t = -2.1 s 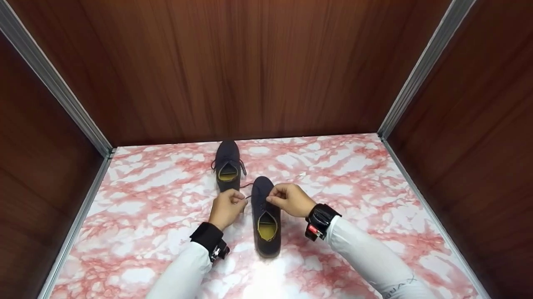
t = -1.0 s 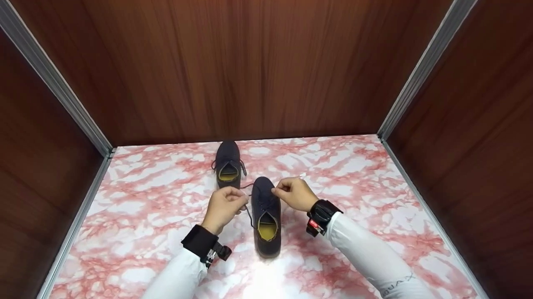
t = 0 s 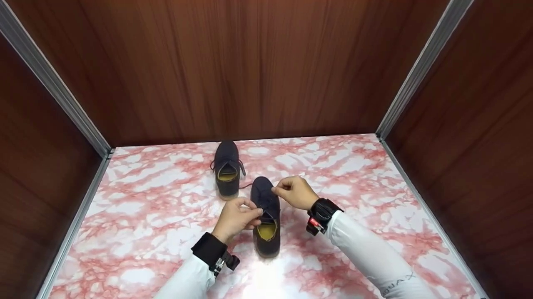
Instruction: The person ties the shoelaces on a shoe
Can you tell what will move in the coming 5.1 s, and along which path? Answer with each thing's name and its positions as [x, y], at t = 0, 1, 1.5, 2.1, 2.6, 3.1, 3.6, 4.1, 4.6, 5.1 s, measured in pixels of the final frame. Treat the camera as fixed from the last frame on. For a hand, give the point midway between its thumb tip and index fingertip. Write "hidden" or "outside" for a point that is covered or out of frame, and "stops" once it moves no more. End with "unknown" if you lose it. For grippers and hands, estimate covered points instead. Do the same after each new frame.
left hand: [263, 207] [258, 190] [262, 189] [263, 191] [261, 190] [257, 192] [256, 194] [256, 203] stops
right hand: [279, 190] [277, 190] [276, 191] [275, 191] [277, 206] [271, 220] [277, 209] [277, 208] [284, 201] [283, 201]

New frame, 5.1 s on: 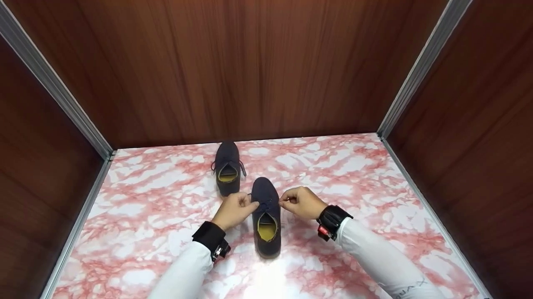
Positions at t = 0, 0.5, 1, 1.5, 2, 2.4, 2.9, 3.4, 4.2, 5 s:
left hand: [256, 203] [267, 203] [265, 207] [266, 206] [265, 206] [265, 206] [266, 206] [265, 209] [261, 193] [267, 202]
right hand: [284, 202] [280, 201] [277, 201] [275, 198] [273, 199] [270, 199] [270, 204] stops

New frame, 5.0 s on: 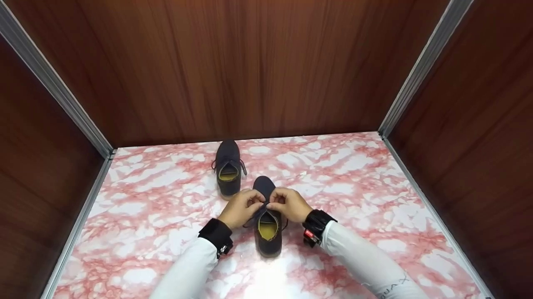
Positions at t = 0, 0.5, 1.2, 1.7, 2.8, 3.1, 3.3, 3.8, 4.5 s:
left hand: [267, 201] [268, 202] [265, 204] [264, 203] [256, 198] [259, 198] stops
right hand: [273, 202] [274, 202] [281, 204] [282, 213] [289, 195] [288, 195] [292, 197] [287, 216] [295, 216]

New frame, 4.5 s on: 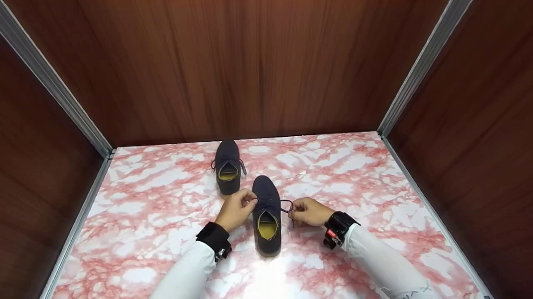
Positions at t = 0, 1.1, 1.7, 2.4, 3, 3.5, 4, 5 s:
dark shoelace: [268, 205] [267, 205] [266, 203] [265, 203] [264, 205] [263, 206] [264, 208] [260, 160]
left hand: [261, 198] [261, 198] [254, 199] [244, 202] [243, 207] [247, 209] [249, 208] [256, 212]
right hand: [295, 215] [289, 203] [295, 194] [302, 193] [305, 198] [303, 195] [303, 186] [288, 213]

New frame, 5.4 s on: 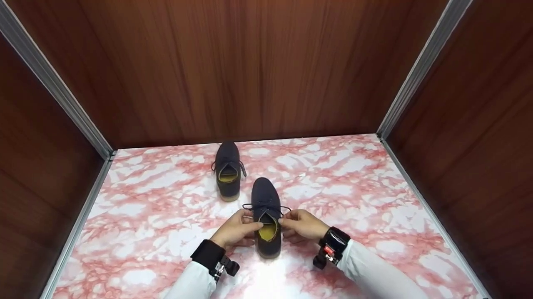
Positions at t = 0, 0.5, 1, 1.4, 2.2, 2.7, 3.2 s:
navy shoe with yellow lining: [266, 217] [266, 210] [266, 185] [264, 172] stops
left hand: [264, 217] [267, 212] [266, 192] [266, 179] [261, 171] stops
right hand: [284, 219] [279, 216] [279, 193] [279, 178] [276, 170] stops

